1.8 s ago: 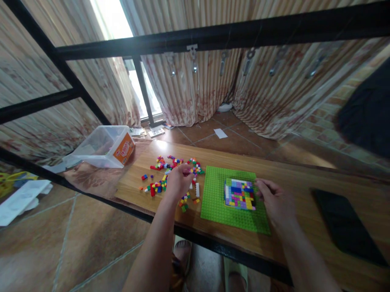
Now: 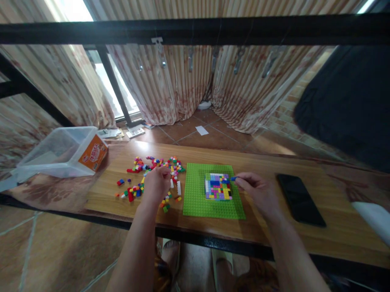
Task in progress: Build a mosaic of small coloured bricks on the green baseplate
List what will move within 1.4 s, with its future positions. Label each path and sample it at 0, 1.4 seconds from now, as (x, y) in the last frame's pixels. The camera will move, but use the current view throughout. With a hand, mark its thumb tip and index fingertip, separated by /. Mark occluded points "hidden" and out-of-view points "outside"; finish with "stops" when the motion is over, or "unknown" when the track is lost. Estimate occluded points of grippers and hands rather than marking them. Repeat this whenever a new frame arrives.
left hand: (168, 176)/(172, 176) (221, 190)/(223, 182)
right hand: (236, 179)/(236, 178) (227, 182)/(228, 183)

